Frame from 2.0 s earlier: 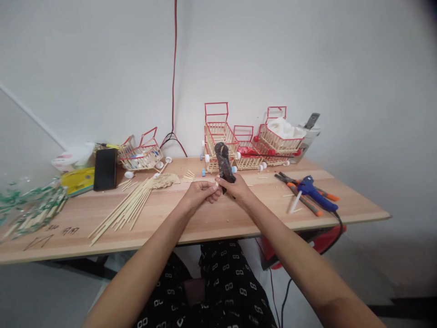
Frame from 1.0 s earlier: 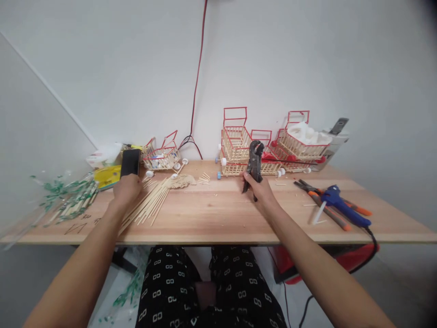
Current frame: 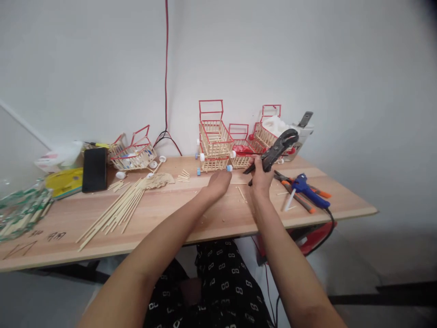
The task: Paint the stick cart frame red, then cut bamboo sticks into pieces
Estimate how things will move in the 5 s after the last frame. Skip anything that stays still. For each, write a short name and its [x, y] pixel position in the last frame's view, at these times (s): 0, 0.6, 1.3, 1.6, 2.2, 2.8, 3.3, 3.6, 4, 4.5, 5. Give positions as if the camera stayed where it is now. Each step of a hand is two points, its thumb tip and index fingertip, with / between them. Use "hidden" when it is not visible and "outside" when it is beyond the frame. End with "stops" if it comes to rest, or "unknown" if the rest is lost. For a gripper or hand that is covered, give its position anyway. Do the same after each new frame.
black cutting pliers: [274, 151] [273, 151] [217, 161] [214, 167] [207, 169] [206, 170] [204, 172] [201, 174] [202, 168] [203, 159] [190, 161]
cut bamboo stick: [240, 192] [240, 194] [187, 194] stops
short bamboo stick piece: [281, 193] [281, 193] [281, 193] [281, 193] [281, 193] hidden hidden hidden hidden [185, 187] [183, 181]
left hand: [231, 177]/[234, 181] [230, 188]/[233, 192] [231, 191]/[234, 194] [296, 202]/[300, 207] [272, 179]/[272, 182] [282, 189]/[281, 191] [268, 174]/[264, 172] [266, 171]/[266, 171] unknown
right hand: [258, 156]/[253, 159] [256, 156]/[250, 159] [218, 175]/[219, 179] [219, 177]/[218, 177] [216, 181]/[214, 176] [217, 182]/[213, 174] [216, 184]/[210, 174] [213, 185]/[209, 176] unknown

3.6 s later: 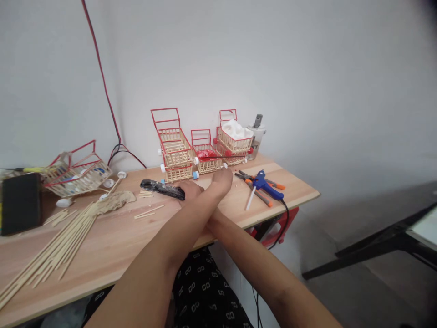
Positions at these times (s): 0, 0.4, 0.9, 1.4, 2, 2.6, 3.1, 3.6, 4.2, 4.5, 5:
black cutting pliers: [163, 189] [163, 182] [163, 172] [148, 177] [157, 171] [155, 173] [157, 171] [157, 171] [159, 171] [157, 172] [154, 174]
short bamboo stick piece: hidden hidden [145, 206] [139, 200] [150, 194] [146, 195] [146, 192] [144, 188] [147, 191] stops

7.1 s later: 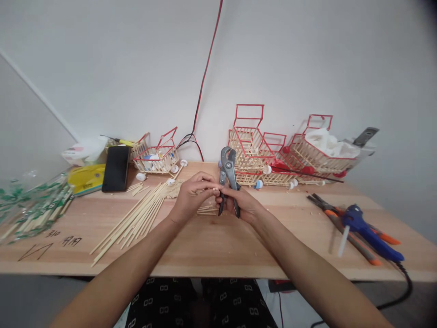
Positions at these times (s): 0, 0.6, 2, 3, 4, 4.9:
black cutting pliers: [226, 172] [222, 174] [218, 176] [224, 173] [224, 171] [216, 185]
short bamboo stick piece: [217, 187] [206, 186] [214, 195] [215, 198] [214, 190] [202, 180]
short bamboo stick piece: [209, 188] [204, 186] hidden hidden [214, 190] [201, 180]
left hand: [218, 190]/[221, 188] [210, 185]/[209, 188] [218, 200]/[215, 205] [222, 197]/[220, 204] [219, 195]/[215, 201] [205, 183]/[203, 190]

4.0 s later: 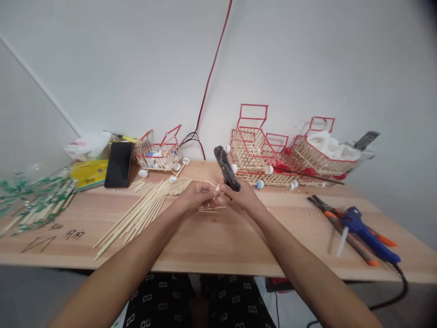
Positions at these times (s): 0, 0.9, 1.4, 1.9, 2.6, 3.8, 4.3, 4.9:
black cutting pliers: [227, 169] [219, 183] [217, 185] [203, 199] [194, 222] [193, 211] [185, 221] [187, 220]
short bamboo stick piece: [217, 189] [205, 178] [203, 181] [188, 198] [178, 226] [167, 223] [166, 224] [165, 227]
short bamboo stick piece: [216, 189] [204, 178] [203, 181] [187, 198] [177, 226] [166, 224] [165, 224] [164, 227]
left hand: [222, 193]/[217, 199] [208, 181]/[206, 188] [203, 185]/[202, 194] [188, 203]/[187, 214] [180, 230]/[180, 243] [170, 231]/[176, 229] [168, 231]/[174, 231] [167, 232]/[171, 240]
right hand: [222, 185]/[224, 188] [222, 189]/[224, 203] [218, 191]/[230, 204] [206, 207]/[217, 216] [197, 233]/[212, 231] [196, 221]/[212, 236] [188, 233]/[208, 241] [189, 234]/[205, 237]

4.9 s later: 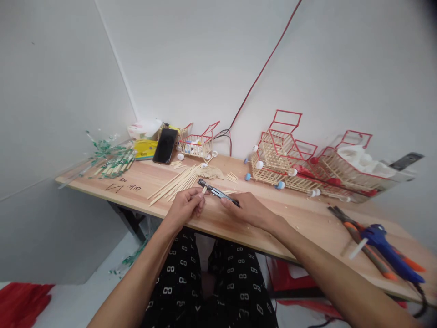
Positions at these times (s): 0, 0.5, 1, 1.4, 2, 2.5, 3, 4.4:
black cutting pliers: [218, 192] [217, 192] [215, 192] [212, 190] [215, 191] [218, 193] [222, 192] [258, 164]
left hand: [207, 193]/[206, 201] [206, 193]/[207, 196] [199, 190]/[203, 192] [199, 190]/[201, 194] [201, 191]/[203, 196] [204, 192]/[203, 199] [207, 191]/[207, 194] unknown
right hand: [221, 200]/[229, 210] [220, 199]/[230, 213] [219, 193]/[224, 212] [216, 196]/[224, 210] [217, 200]/[225, 213] [220, 203]/[223, 209] [227, 191]/[230, 212] [262, 170]/[250, 180]

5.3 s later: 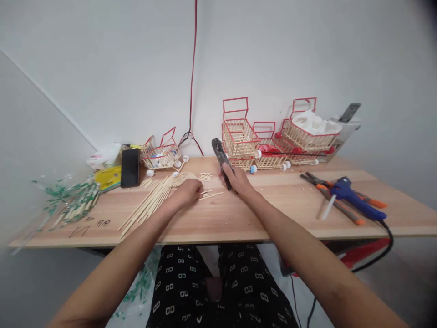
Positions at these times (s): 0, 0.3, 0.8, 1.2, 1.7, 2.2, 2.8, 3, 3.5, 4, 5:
left hand: [198, 195]/[199, 196] [205, 193]/[199, 194] [219, 183]/[215, 186] [219, 183]/[217, 186] [221, 187]/[220, 188] [219, 187]/[219, 188] [220, 186]/[219, 190] [219, 185]/[218, 190] [219, 185]/[218, 189] [221, 188]/[217, 190] [217, 186]/[216, 189]
right hand: [224, 164]/[220, 176] [221, 166]/[219, 176] [214, 177]/[216, 178] [215, 177]/[216, 177] [215, 176]/[220, 178] [216, 174]/[219, 176] [217, 174]/[216, 174] [218, 172]/[216, 171] [218, 173]/[220, 174] [218, 174]/[219, 175] [218, 170]/[219, 175]

